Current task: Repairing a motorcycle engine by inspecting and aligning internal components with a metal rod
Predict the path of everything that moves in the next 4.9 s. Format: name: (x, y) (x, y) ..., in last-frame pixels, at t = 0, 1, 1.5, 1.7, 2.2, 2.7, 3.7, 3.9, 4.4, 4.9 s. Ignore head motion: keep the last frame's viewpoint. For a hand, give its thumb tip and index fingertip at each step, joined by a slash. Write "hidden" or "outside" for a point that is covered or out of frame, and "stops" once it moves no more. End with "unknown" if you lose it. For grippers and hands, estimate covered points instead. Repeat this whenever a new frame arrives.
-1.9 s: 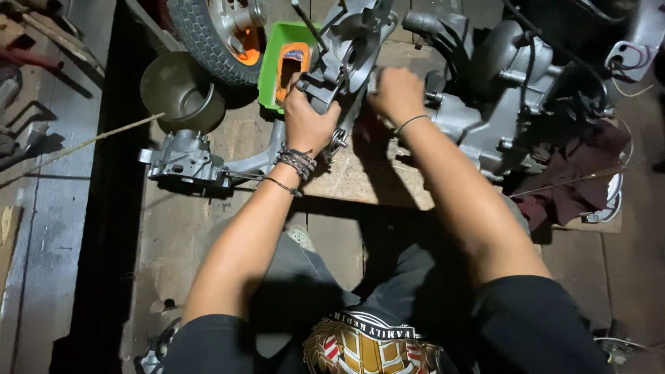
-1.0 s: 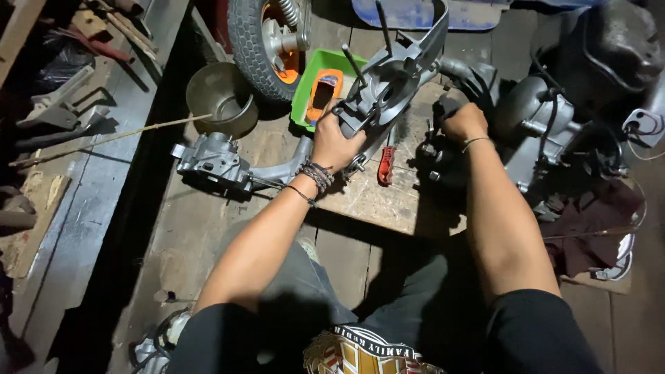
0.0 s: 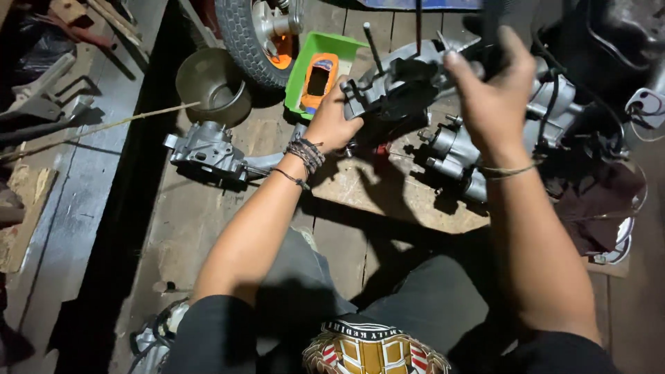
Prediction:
silver engine crankcase half with two long studs: (412, 88) (435, 92) (440, 89) (442, 83) (446, 78) (428, 92) (430, 92) (428, 91) (415, 88) (420, 85)
long flat dark metal blade: (492, 36) (479, 33) (495, 126) (471, 137) (466, 132) (524, 136) (549, 107) (523, 142) (445, 133) (453, 126)
left hand: (358, 115)/(364, 100) (395, 101)/(391, 75) (395, 105)/(390, 64) (396, 103)/(390, 62) (400, 103)/(391, 77) (379, 102)/(368, 64) (380, 97)/(376, 67) (382, 99)/(378, 60) (377, 103)/(375, 59) (384, 104)/(379, 63)
right hand: (448, 55)/(503, 28) (463, 58)/(462, 51) (453, 98)/(447, 85) (436, 111)/(428, 88) (433, 97)/(422, 80) (496, 95)/(480, 73) (552, 64)/(543, 33) (499, 101)/(502, 59) (409, 90)/(410, 84) (422, 86)/(416, 80)

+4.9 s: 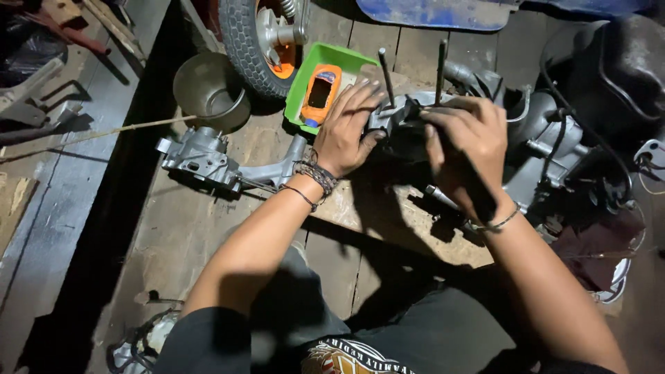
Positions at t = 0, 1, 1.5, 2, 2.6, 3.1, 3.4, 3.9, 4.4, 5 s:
long flat dark metal blade: (459, 169) (453, 181) (438, 185) (439, 182) (442, 178) (438, 177) (437, 175) (431, 185) (431, 189) (438, 182)
right hand: (429, 125)/(423, 118) (419, 136)/(416, 132) (412, 130)/(407, 130) (415, 132)/(411, 131) (418, 139)/(422, 126) (416, 144)/(420, 124) (412, 140)/(414, 123) (408, 149)/(408, 134) (405, 145)/(405, 136) (417, 142)/(424, 126)

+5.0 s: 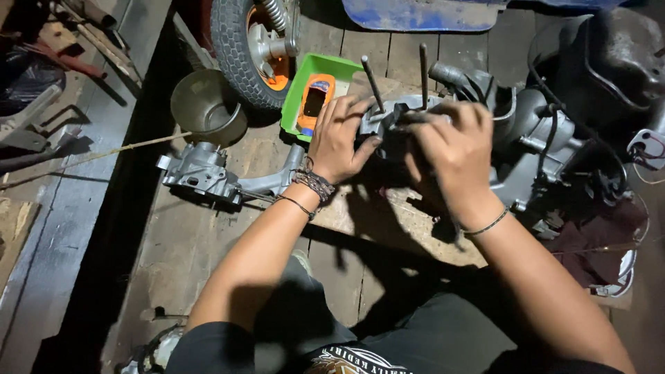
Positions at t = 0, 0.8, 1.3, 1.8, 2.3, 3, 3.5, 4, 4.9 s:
long flat dark metal blade: (431, 185) (430, 192) (426, 186) (423, 198) (430, 186) (437, 181) (431, 187) (437, 180) (441, 182)
right hand: (409, 146)/(415, 130) (398, 149)/(394, 143) (398, 151)/(397, 139) (396, 158)/(394, 143) (403, 146)/(403, 137) (409, 143)/(407, 136) (398, 143)/(401, 137) (411, 148)/(409, 133) (415, 150)/(412, 138)

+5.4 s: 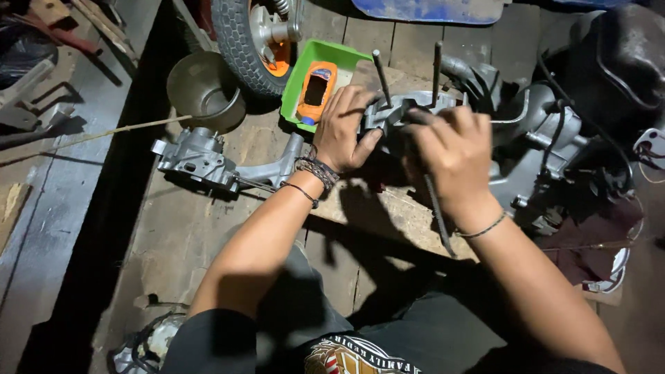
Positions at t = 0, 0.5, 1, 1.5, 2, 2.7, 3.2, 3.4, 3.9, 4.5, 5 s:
long flat dark metal blade: (430, 189) (430, 183) (439, 184) (427, 193) (412, 200) (420, 196) (426, 180) (411, 154) (401, 116) (404, 111) (409, 98)
left hand: (380, 133)/(379, 98) (381, 134)/(380, 97) (381, 133)/(380, 99) (381, 132)/(380, 97) (381, 134)/(380, 98) (383, 134)/(378, 98) (384, 129)/(380, 95) (359, 111)/(376, 90) (381, 130)/(375, 111) (369, 122)/(361, 90) (374, 121)/(365, 89)
right hand: (402, 145)/(411, 133) (411, 132)/(419, 128) (411, 141)/(415, 128) (398, 150)/(401, 142) (389, 147)/(394, 144) (393, 150)/(397, 146) (443, 199)/(444, 179) (428, 179)/(445, 140) (461, 157)/(412, 108) (453, 162)/(416, 105) (445, 153)/(416, 95)

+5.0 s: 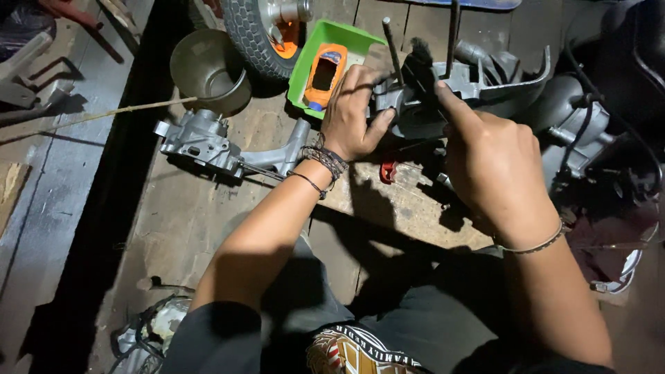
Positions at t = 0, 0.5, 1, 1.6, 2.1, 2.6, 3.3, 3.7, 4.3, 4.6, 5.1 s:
silver engine crankcase half with two long studs: (443, 98) (449, 98) (440, 93) (456, 92) (451, 86) (444, 84) (452, 96) (456, 99) (451, 93) (442, 89) (438, 85)
long flat dark metal blade: (432, 87) (413, 72) (452, 74) (422, 78) (418, 72) (446, 87) (419, 78) (426, 82) (425, 84) (438, 81) (445, 89)
left hand: (391, 111)/(383, 75) (396, 118)/(388, 80) (390, 106)/(381, 72) (404, 118)/(392, 80) (402, 108)/(387, 79) (397, 107)/(380, 74) (401, 115)/(388, 82) (406, 115)/(395, 83) (403, 113)/(388, 80) (401, 107)/(380, 77) (388, 105)/(377, 74)
right hand: (468, 148)/(441, 84) (453, 128)/(420, 71) (495, 167)/(464, 85) (457, 147)/(427, 84) (451, 138)/(425, 77) (459, 161)/(453, 94) (474, 148)/(431, 81) (461, 151)/(434, 84) (465, 155)/(433, 90) (467, 165)/(449, 78) (475, 168)/(452, 92)

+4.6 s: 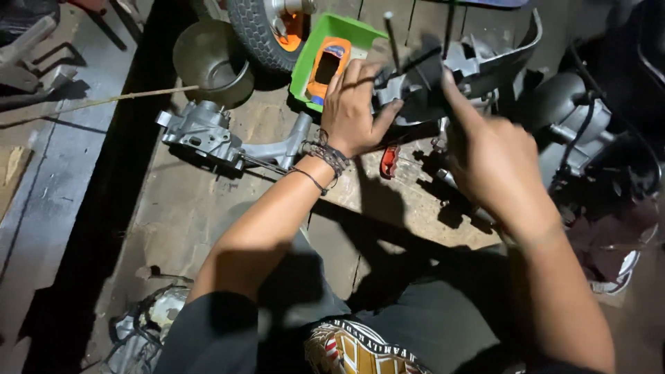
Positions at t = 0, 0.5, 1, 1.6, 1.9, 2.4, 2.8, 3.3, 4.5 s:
silver engine crankcase half with two long studs: (443, 83) (439, 80) (460, 84) (460, 76) (466, 86) (456, 76) (432, 71) (443, 70) (452, 70)
long flat dark metal blade: (439, 75) (445, 82) (426, 49) (434, 57) (439, 62) (430, 47) (444, 80) (416, 58) (416, 52)
left hand: (400, 100)/(381, 71) (388, 97)/(378, 67) (412, 110)/(402, 70) (415, 102)/(399, 69) (422, 110)/(410, 74) (412, 97)/(396, 71) (385, 92)/(374, 66) (396, 98)/(385, 66) (404, 104)/(396, 72)
right hand: (465, 160)/(449, 72) (472, 163)/(451, 86) (455, 129)/(436, 52) (463, 134)/(439, 62) (467, 140)/(447, 61) (448, 119)/(438, 51) (472, 164)/(454, 92) (450, 136)/(425, 65) (456, 120)/(424, 51)

